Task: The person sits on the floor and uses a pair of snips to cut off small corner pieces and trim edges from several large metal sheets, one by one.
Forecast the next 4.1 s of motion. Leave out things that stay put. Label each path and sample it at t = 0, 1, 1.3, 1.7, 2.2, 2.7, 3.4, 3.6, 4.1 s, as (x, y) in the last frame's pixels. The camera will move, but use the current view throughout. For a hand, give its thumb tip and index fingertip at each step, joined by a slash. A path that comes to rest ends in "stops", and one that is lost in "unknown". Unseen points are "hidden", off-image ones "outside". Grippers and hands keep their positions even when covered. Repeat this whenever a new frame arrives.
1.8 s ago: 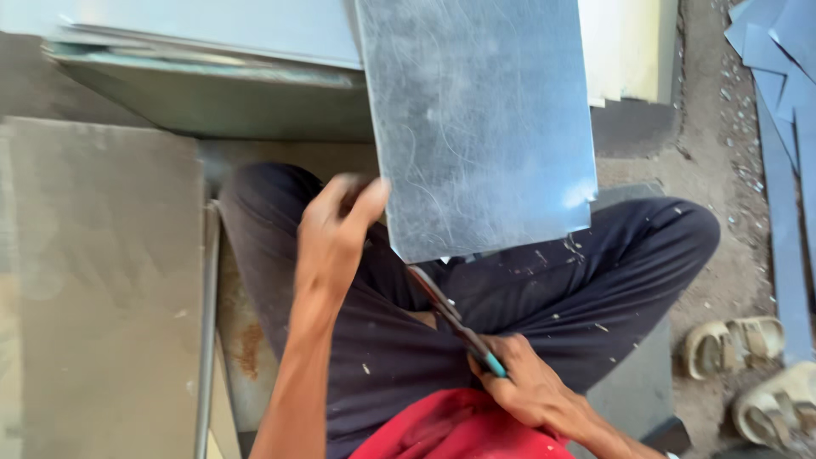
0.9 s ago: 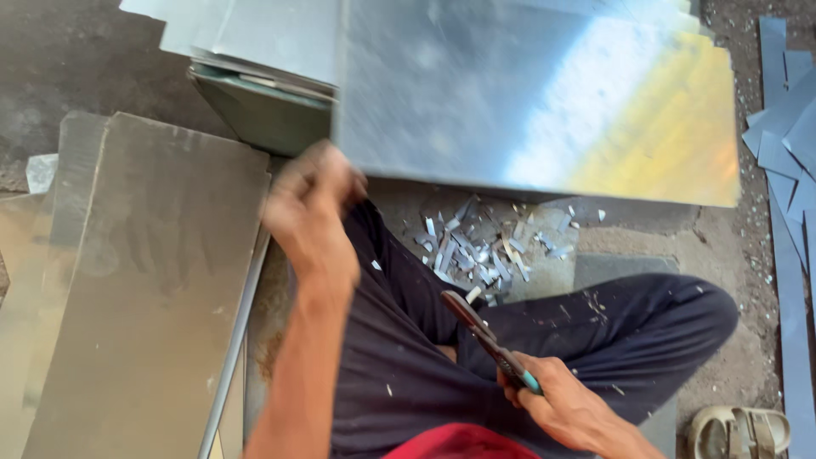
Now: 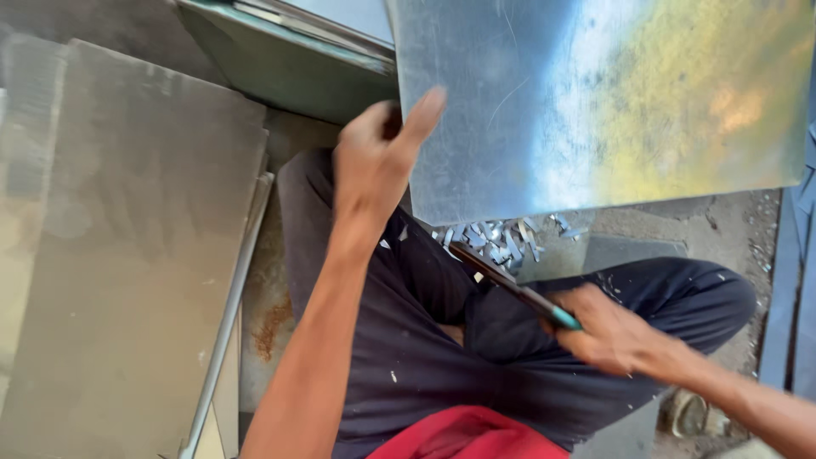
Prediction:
teal-handled tin snips: (520, 292) (493, 325) (491, 325) (530, 342) (554, 333) (560, 331) (521, 382) (530, 369) (514, 338)
scratched galvanized metal sheet: (599, 77) (548, 122) (544, 125) (557, 97) (521, 114) (518, 121) (475, 114) (471, 135) (479, 145)
left hand: (430, 98)/(408, 136) (482, 243)/(479, 230) (483, 245)/(479, 239) (507, 168)/(500, 201) (588, 242)/(579, 237) (583, 237)/(578, 235) (498, 240)/(488, 226) (479, 282)/(456, 230) (479, 283)/(440, 243)
right hand: (562, 337)/(552, 332) (495, 398)/(479, 376) (497, 396)/(487, 381) (534, 413)/(515, 392) (547, 403)/(524, 376) (559, 395)/(534, 368) (533, 434)/(528, 425) (564, 443)/(533, 408) (558, 409)/(506, 355)

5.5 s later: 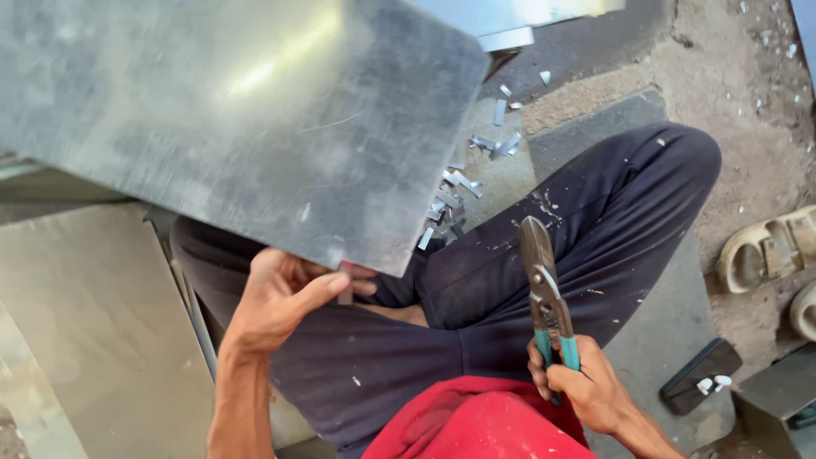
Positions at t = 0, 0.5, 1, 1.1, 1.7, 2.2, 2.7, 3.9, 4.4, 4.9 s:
teal-handled tin snips: (546, 300) (535, 280) (518, 267) (520, 262) (535, 311) (504, 279) (521, 305) (470, 292) (480, 263) (393, 275)
scratched galvanized metal sheet: (217, 96) (240, 78) (301, 133) (300, 133) (294, 104) (290, 109) (255, 113) (282, 126) (254, 94) (140, 328)
left hand: (341, 281)/(350, 256) (415, 204)/(371, 168) (499, 195)/(501, 189) (502, 193)/(503, 190) (471, 220)/(428, 184) (487, 216)/(458, 193) (470, 238)/(448, 214) (384, 282)/(345, 251) (202, 174)/(239, 186) (193, 340)/(193, 341)
right hand: (552, 375)/(540, 371) (529, 362)/(499, 323) (512, 339)/(489, 304) (513, 333)/(495, 304) (546, 387)/(510, 343) (516, 354)/(501, 333) (543, 376)/(538, 374) (527, 341)/(497, 322) (518, 325)/(503, 320) (436, 334)/(420, 330)

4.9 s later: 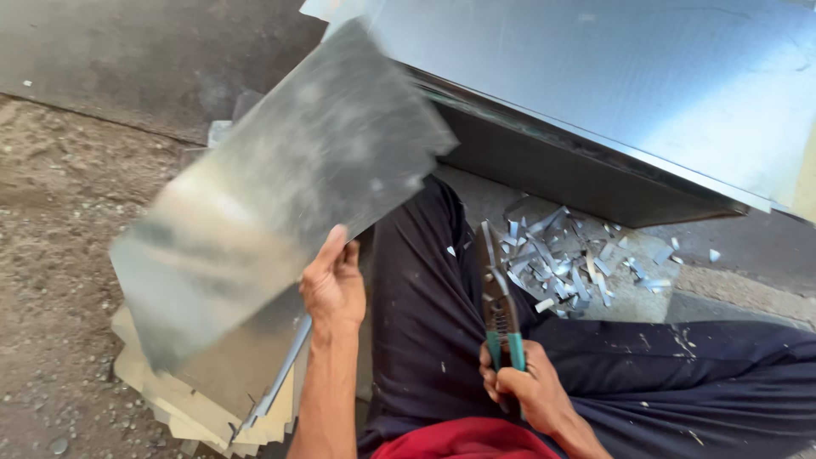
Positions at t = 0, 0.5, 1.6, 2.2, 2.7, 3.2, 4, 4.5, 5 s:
teal-handled tin snips: (498, 306) (493, 293) (520, 310) (557, 301) (584, 355) (584, 397) (567, 344) (621, 410) (607, 401)
scratched galvanized metal sheet: (281, 198) (252, 218) stops
smooth metal sheet with streak mark: (599, 70) (582, 47) (635, 108) (640, 134) (625, 105) (618, 161) (606, 177) (507, 139) (530, 162)
left hand: (332, 233)/(330, 234) (445, 60)/(408, 9) (449, 225)/(454, 213) (468, 259)/(446, 242) (450, 79)/(435, 132) (545, 257)/(545, 245) (516, 238)/(518, 238) (594, 276)/(594, 285) (638, 309)/(638, 307)
right hand: (501, 379)/(485, 366) (491, 360)/(476, 347) (545, 383)/(518, 348) (621, 340)/(611, 333) (612, 429)/(609, 417) outside/(578, 439) (587, 400)/(584, 395) outside/(580, 443) outside/(570, 446)

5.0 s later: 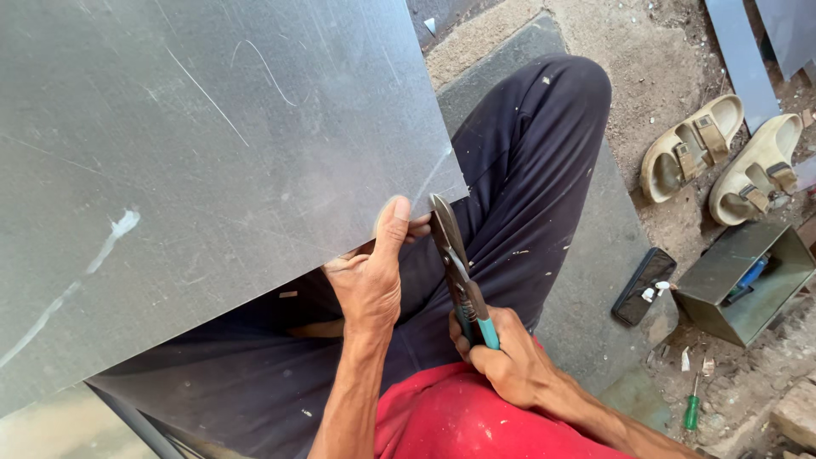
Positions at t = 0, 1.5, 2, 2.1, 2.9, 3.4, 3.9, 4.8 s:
teal-handled tin snips: (460, 280) (397, 287) (452, 266) (453, 265) (439, 274) (458, 263) (461, 258) (348, 295)
smooth metal sheet with streak mark: (191, 153) (151, 158) (182, 138) (192, 143) (114, 158) outside (35, 9) (102, 108)
left hand: (400, 208)/(402, 200) (276, 315)/(247, 275) (398, 201)/(391, 194) (405, 200)/(395, 191) (329, 232)/(321, 221) (270, 237)/(278, 219) (17, 299)/(117, 234) (169, 293)/(182, 283)
right hand: (479, 356)/(463, 345) (452, 334)/(443, 326) (457, 356)/(429, 323) (456, 350)/(430, 311) (499, 325)/(492, 298) (475, 332)/(461, 327) (477, 322)/(461, 316) (388, 365)/(368, 338)

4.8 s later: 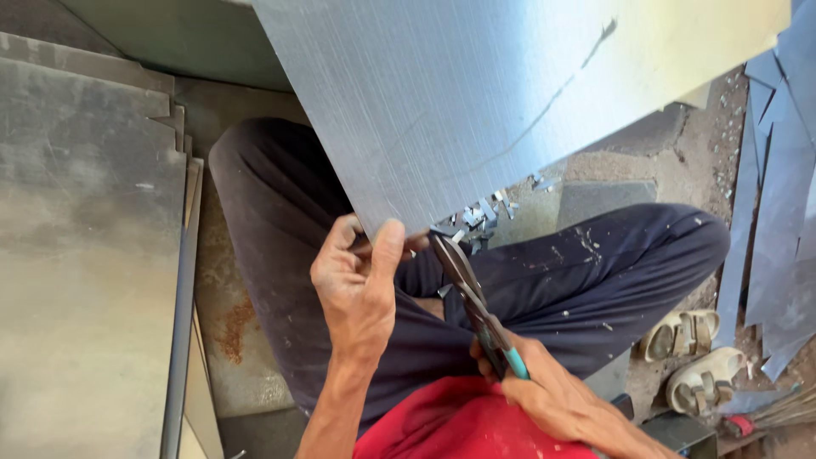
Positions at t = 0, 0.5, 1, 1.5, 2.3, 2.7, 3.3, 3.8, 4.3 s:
teal-handled tin snips: (478, 310) (469, 290) (509, 324) (552, 335) (533, 315) (503, 334) (476, 297) (493, 306) (492, 307)
smooth metal sheet with streak mark: (497, 70) (488, 86) (417, 120) (451, 146) (416, 156) (404, 138) (464, 112) (433, 121) (433, 122)
left hand: (398, 229)/(400, 226) (401, 224)/(401, 223) (397, 238)/(407, 272) (539, 267)/(531, 255) (523, 278)/(518, 266) (444, 280)/(435, 265) (394, 277)/(370, 233) (418, 275)/(395, 235) (456, 266)/(426, 233)
right hand: (504, 389)/(475, 356) (493, 352)/(480, 337) (547, 393)/(517, 372) (551, 410)/(524, 350) (526, 373)/(513, 355) (527, 387)/(521, 380) (515, 358)/(483, 329) (530, 380)/(496, 346) (511, 375)/(503, 361)

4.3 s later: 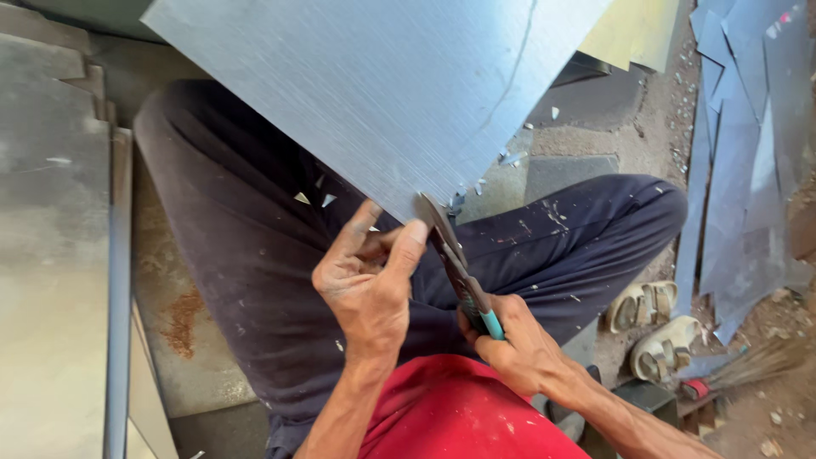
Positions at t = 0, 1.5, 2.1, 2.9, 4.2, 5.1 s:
teal-handled tin snips: (460, 274) (519, 306) (519, 278) (517, 283) (447, 265) (335, 273)
smooth metal sheet with streak mark: (383, 70) (372, 8) (356, 19) (386, 34) (309, 46) outside
left hand: (416, 229)/(384, 196) (477, 225)/(458, 196) (508, 225)/(503, 214) (463, 230)/(445, 209) (143, 180)/(144, 165) outside
right hand: (481, 342)/(473, 329) (514, 370)/(493, 345) (522, 344)/(510, 327) (518, 354)/(504, 342) (453, 319)/(436, 309) (376, 342)/(350, 339)

